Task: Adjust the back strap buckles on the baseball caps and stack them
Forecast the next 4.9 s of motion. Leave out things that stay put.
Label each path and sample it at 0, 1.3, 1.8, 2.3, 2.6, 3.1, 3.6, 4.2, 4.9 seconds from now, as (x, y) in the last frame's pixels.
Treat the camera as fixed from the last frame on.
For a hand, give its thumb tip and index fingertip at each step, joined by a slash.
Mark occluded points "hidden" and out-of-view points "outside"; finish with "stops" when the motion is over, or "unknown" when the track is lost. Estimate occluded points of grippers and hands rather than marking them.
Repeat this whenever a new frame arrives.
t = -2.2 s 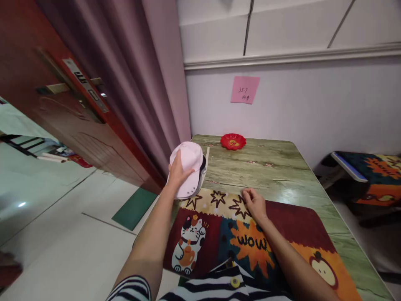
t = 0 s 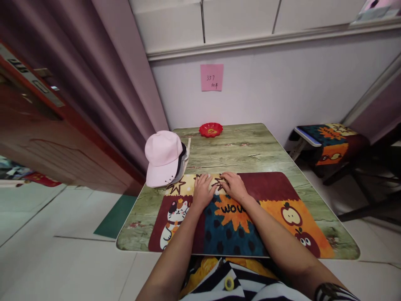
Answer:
pink baseball cap: (163, 157) (163, 157) (163, 157) (163, 157) (163, 157) (163, 156) (160, 155) (220, 151) (219, 155)
left hand: (215, 186)/(213, 178) (198, 140)/(209, 164) (201, 138)/(210, 162) (211, 164)/(211, 175) (209, 170)/(209, 177) (166, 143)/(145, 141) (150, 145)/(148, 146) (207, 145)/(202, 147) (205, 166)/(205, 165)
right hand: (221, 182)/(219, 178) (231, 136)/(225, 156) unknown

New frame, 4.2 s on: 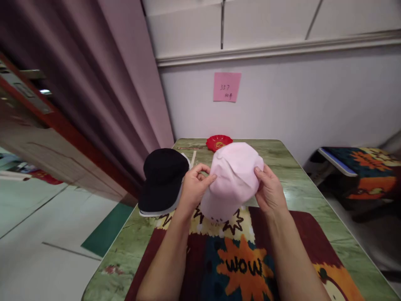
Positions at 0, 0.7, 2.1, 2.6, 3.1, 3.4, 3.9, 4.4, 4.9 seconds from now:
pink baseball cap: (232, 179) (232, 182) (232, 185) stops
left hand: (218, 176)/(210, 176) (212, 196)/(213, 194) (223, 175)/(222, 175) (229, 180)/(229, 179) (233, 181)/(234, 176) (227, 177)/(224, 170) (232, 180)/(228, 172) stops
right hand: (254, 168)/(252, 159) (253, 171)/(256, 172) (245, 172)/(245, 176) (230, 180)/(231, 183) (233, 177)/(232, 182) (242, 172)/(239, 177) (239, 173)/(242, 187) (235, 174)/(238, 187) (235, 177)/(233, 183)

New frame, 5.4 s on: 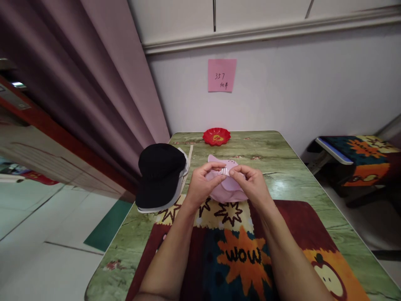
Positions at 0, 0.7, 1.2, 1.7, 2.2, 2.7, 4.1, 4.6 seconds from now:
left hand: (227, 177)/(225, 167) (228, 178)/(226, 169) (227, 178)/(224, 170) (227, 179)/(226, 171) (228, 179)/(226, 171) (226, 178)/(225, 170) (223, 172)/(223, 178) (214, 169)/(213, 170)
right hand: (230, 172)/(229, 177) (230, 174)/(230, 178) (228, 173)/(228, 176) (229, 173)/(229, 178) (229, 174)/(228, 176) (231, 169)/(229, 173) (222, 177)/(219, 170) (225, 176)/(226, 172)

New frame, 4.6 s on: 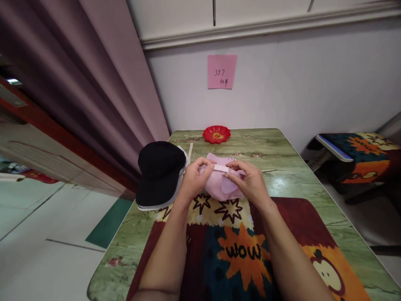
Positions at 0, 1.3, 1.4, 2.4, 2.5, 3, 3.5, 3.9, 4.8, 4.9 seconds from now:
left hand: (214, 166)/(212, 168) (228, 175)/(227, 173) (229, 175)/(228, 173) (225, 178)/(228, 173) (224, 178)/(228, 173) (227, 176)/(230, 173) (226, 176)/(232, 176) (227, 176)/(230, 176) (228, 181)/(233, 175) (228, 180)/(233, 176)
right hand: (224, 174)/(226, 169) (229, 170)/(224, 164) (227, 171)/(223, 166) (231, 169)/(234, 174) (230, 171)/(234, 175) (232, 173)/(236, 178) (235, 174)/(238, 178) (232, 174)/(236, 179) stops

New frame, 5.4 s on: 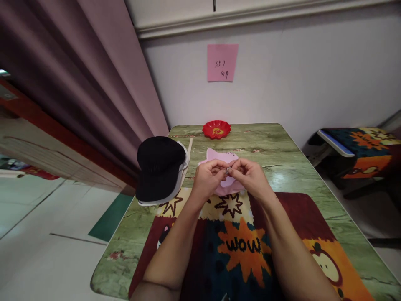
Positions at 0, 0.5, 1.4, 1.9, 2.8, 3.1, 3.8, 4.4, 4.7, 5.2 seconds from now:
left hand: (230, 172)/(229, 169) (231, 172)/(225, 166) (228, 168)/(221, 161) (223, 169)/(219, 160) (221, 166)/(222, 161) (221, 169)/(220, 167) (214, 166)/(214, 167) (216, 164)/(215, 168) (215, 162)/(215, 164) (222, 165)/(221, 166)
right hand: (226, 171)/(234, 174) (228, 171)/(235, 175) (225, 171)/(223, 165) (226, 169)/(222, 166) (225, 168)/(223, 163) (227, 167)/(225, 161) (227, 170)/(226, 167) (232, 168)/(231, 166) (240, 162)/(237, 162) (230, 165)/(227, 165)

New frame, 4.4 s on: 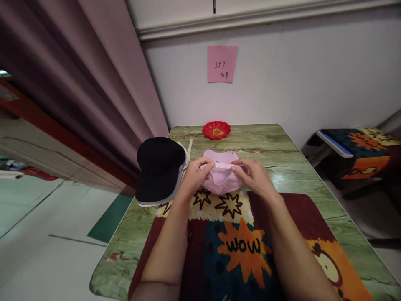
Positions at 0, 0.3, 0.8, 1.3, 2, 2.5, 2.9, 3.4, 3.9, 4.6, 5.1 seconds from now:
pink baseball cap: (222, 172) (223, 171) (223, 168) (223, 167) (223, 166) (223, 167) (223, 167) (223, 167) (223, 167) (235, 174) (241, 173)
left hand: (216, 164)/(215, 169) (215, 162)/(215, 165) (222, 166)/(221, 167) (222, 169)/(223, 162) (228, 166)/(224, 168) (226, 166)/(222, 170) (225, 165)/(222, 170) (220, 168)/(220, 169) (193, 166)/(202, 155) (204, 153)/(208, 152) (224, 176)/(222, 156)
right hand: (232, 169)/(231, 166) (240, 162)/(237, 162) (230, 166)/(227, 166) (226, 170)/(224, 160) (225, 169)/(225, 162) (228, 169)/(225, 168) (227, 168)/(225, 165) (228, 170)/(228, 167) (256, 169)/(247, 153) (258, 151)/(256, 147) (266, 150)/(267, 151)

